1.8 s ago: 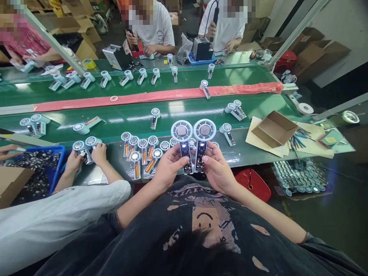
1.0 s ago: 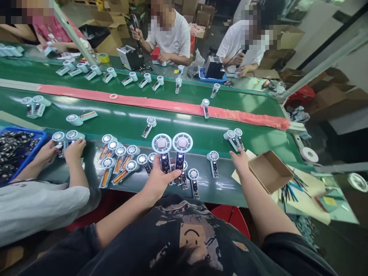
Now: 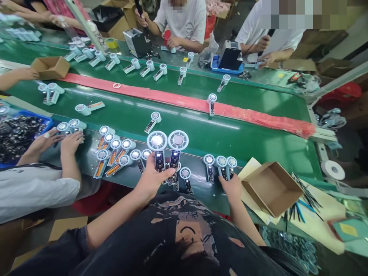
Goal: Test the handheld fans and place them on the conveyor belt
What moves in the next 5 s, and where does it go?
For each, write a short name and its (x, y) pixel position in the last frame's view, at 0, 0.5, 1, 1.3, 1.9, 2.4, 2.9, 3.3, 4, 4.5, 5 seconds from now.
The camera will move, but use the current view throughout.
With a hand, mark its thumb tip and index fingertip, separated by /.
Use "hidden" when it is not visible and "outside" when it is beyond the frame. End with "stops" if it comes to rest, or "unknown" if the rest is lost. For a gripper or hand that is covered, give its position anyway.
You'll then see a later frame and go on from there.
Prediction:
light blue handheld fan: (158, 149) (146, 152) (141, 156) (140, 154) (142, 153) (132, 155) (123, 157) (116, 160) (128, 160) (150, 156) (160, 156)
light blue handheld fan: (177, 149) (165, 155) (159, 159) (159, 158) (160, 157) (151, 158) (142, 160) (136, 163) (147, 164) (168, 160) (178, 158)
pair of light blue handheld fans: (227, 166) (223, 175) stops
left hand: (175, 168)/(161, 154) (163, 175)/(152, 159) (157, 181)/(148, 162) (156, 180)/(147, 160) (154, 178)/(148, 159) (145, 180)/(139, 160) (133, 181)/(130, 162) (125, 185)/(125, 163) (138, 184)/(135, 163) (163, 182)/(155, 162) (174, 180)/(164, 162)
right hand: (221, 176)/(229, 175) (216, 188)/(227, 181) (214, 194)/(217, 183) (213, 195)/(218, 183) (214, 196)/(218, 183) (215, 193)/(219, 182) (214, 193)/(219, 182) (215, 192)/(220, 181) (212, 193)/(219, 180) (212, 194)/(217, 181) (210, 196)/(217, 182)

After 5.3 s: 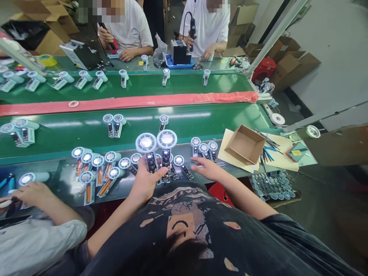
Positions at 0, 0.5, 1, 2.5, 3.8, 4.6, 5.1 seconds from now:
light blue handheld fan: (148, 151) (142, 165) (125, 172) (62, 203) (62, 194) (47, 223) (75, 189)
light blue handheld fan: (166, 148) (161, 163) (152, 170) (85, 194) (88, 191) (77, 211) (97, 187)
light blue handheld fan: (163, 122) (163, 122) (163, 122) (179, 124) (184, 154) stops
pair of light blue handheld fans: (114, 123) (114, 123) (114, 123) (114, 123) (114, 123) (133, 124) (143, 119)
left hand: (169, 167)/(153, 157) (148, 184)/(144, 168) (126, 189)/(127, 171) (91, 206)/(86, 199) (85, 209)/(87, 194) (76, 227)/(74, 218) unknown
right hand: (189, 168)/(188, 159) (148, 179)/(151, 171) (145, 187)/(148, 174) (177, 134)/(181, 129) (193, 176)/(191, 167) (145, 136)/(149, 132) (144, 127)/(150, 125)

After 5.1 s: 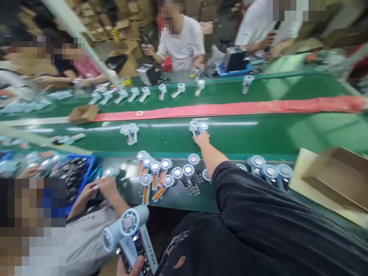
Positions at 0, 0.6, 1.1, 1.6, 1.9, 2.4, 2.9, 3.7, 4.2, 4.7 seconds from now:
light blue handheld fan: (147, 191) (166, 166) (206, 176) (231, 178) (253, 178) (259, 181) (260, 190) (266, 195) (268, 201) (268, 198)
light blue handheld fan: (162, 193) (178, 173) (222, 187) (260, 186) (289, 186) (304, 190) (304, 185) (320, 200) (321, 204) (322, 204)
pair of light blue handheld fans: (199, 128) (294, 179) (314, 185) (306, 180) (328, 188) stops
right hand: (194, 135)/(198, 133) (269, 187)/(280, 182) (294, 194)/(314, 190) (293, 189)/(314, 183) (300, 200)/(277, 181) (311, 208)/(278, 197) (308, 221)/(280, 190) (325, 234)/(298, 206) (326, 240)/(294, 209) (335, 244)/(295, 209)

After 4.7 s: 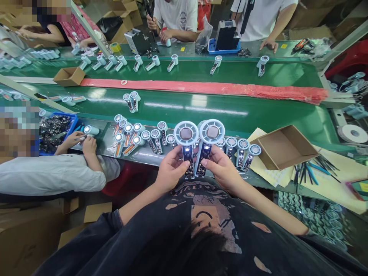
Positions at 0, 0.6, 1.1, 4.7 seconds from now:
light blue handheld fan: (187, 144) (187, 145) (162, 165) (148, 129)
light blue handheld fan: (209, 143) (209, 144) (220, 174) (237, 116)
left hand: (189, 162)/(186, 145) (192, 163)/(187, 146) (167, 172)/(164, 173) (145, 134)/(154, 136)
right hand: (200, 160)/(198, 149) (197, 160)/(196, 148) (217, 181)/(218, 177) (233, 123)/(221, 124)

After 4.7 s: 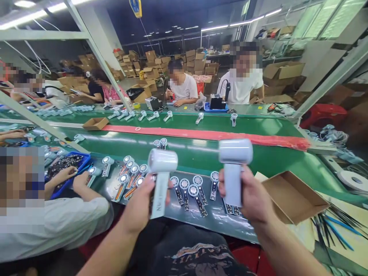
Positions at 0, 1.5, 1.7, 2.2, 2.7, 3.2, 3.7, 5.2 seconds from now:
light blue handheld fan: (162, 175) (193, 159) (196, 153) (215, 132) (214, 132) (214, 132) (214, 132) hidden
light blue handheld fan: (234, 166) (209, 157) (210, 152) (221, 132) (220, 131) (220, 131) (220, 131) hidden
light blue handheld fan: (157, 144) (157, 144) (157, 144) (157, 144) (169, 140) (170, 133) (176, 169) (164, 204)
light blue handheld fan: (164, 143) (164, 143) (164, 143) (164, 143) (174, 131) (185, 149) (187, 178) (171, 215)
left hand: (158, 179)/(164, 180) (198, 170)/(191, 161) (203, 165)/(194, 160) (183, 157)/(183, 157) (173, 149)/(171, 152) (176, 155)/(176, 154) (184, 196)/(175, 185) (169, 229)/(162, 215)
right hand: (232, 172)/(222, 172) (200, 175)/(204, 157) (200, 173)/(206, 154) (214, 139)/(218, 137) (176, 149)/(178, 147) (182, 159)/(186, 151) (184, 199)/(187, 182) (204, 221)/(202, 217)

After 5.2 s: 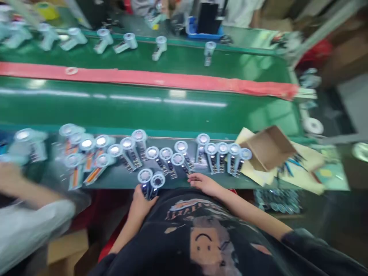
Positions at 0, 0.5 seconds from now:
left hand: (157, 195)/(146, 184) (148, 186)/(140, 172)
right hand: (192, 184)/(189, 179) (219, 167)/(224, 158)

